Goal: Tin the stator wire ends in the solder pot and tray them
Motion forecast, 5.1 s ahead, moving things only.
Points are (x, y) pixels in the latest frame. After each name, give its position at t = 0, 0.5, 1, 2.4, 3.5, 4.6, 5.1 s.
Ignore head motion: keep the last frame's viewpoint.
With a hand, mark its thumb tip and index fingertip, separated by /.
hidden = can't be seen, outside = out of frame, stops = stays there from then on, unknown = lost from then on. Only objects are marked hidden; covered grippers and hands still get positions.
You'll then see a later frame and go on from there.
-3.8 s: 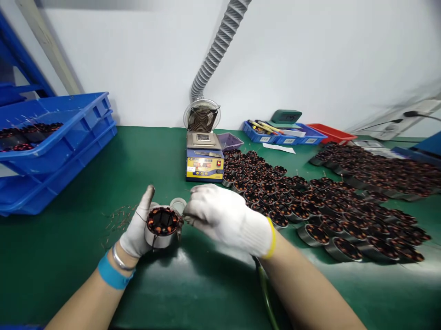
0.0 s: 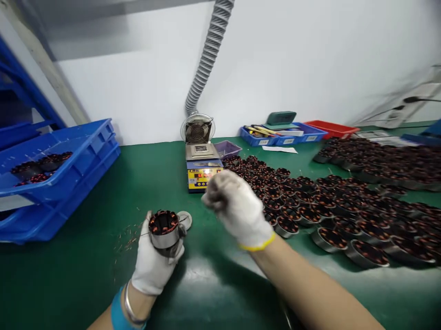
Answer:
copper-wound stator: (165, 230) (177, 219) (200, 246) (206, 243) (196, 214) (194, 211) (208, 137)
left hand: (157, 212)/(174, 219) (149, 213)/(172, 205) (170, 214)/(185, 220) (188, 228)/(182, 242) (144, 200)/(149, 206) (131, 202)/(139, 204) (234, 312)/(223, 296)
right hand: (209, 187)/(215, 191) (171, 239)/(176, 200) (205, 251)/(198, 221) (211, 250)/(204, 221) (200, 226)/(191, 203) (190, 210)/(193, 211) (215, 147)/(205, 140)

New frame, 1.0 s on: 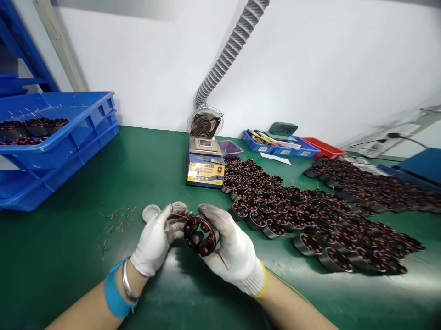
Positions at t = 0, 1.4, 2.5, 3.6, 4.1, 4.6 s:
copper-wound stator: (201, 236) (206, 234) (193, 205) (193, 201) (218, 131) (210, 127)
left hand: (172, 202)/(184, 209) (191, 217)/(182, 230) (146, 184)/(150, 191) (133, 183)/(140, 187) (221, 297)/(210, 282) (218, 288)/(210, 271)
right hand: (203, 241)/(203, 212) (209, 240)/(209, 213) (196, 217)/(190, 194) (189, 200)/(191, 201) (223, 142)/(213, 132) (209, 137)/(203, 133)

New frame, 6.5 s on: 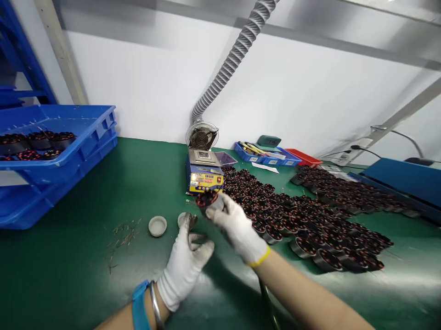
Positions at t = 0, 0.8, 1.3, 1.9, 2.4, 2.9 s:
copper-wound stator: (210, 202) (204, 251) stops
green-handled cutting pliers: (266, 298) (266, 298) (283, 277) (259, 292) stops
left hand: (212, 241)/(196, 214) (221, 260)/(201, 240) (223, 269)/(204, 244) (220, 262)/(208, 254) (222, 264)/(208, 252) (224, 265)/(206, 251)
right hand: (201, 217)/(205, 199) outside/(279, 281) (286, 296)/(274, 261) outside/(245, 267) (263, 327)/(244, 267) (265, 329)/(244, 271)

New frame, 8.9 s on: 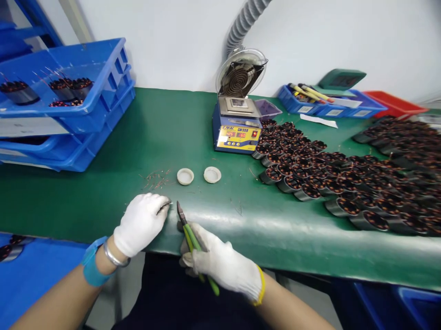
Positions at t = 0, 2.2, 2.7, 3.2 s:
copper-wound stator: (158, 211) (10, 98) hidden hidden
copper-wound stator: (63, 89) (63, 89) (26, 75) (135, 193)
left hand: (164, 205)/(168, 204) (42, 88)/(23, 79) (53, 70)/(46, 81) (143, 195)/(131, 196)

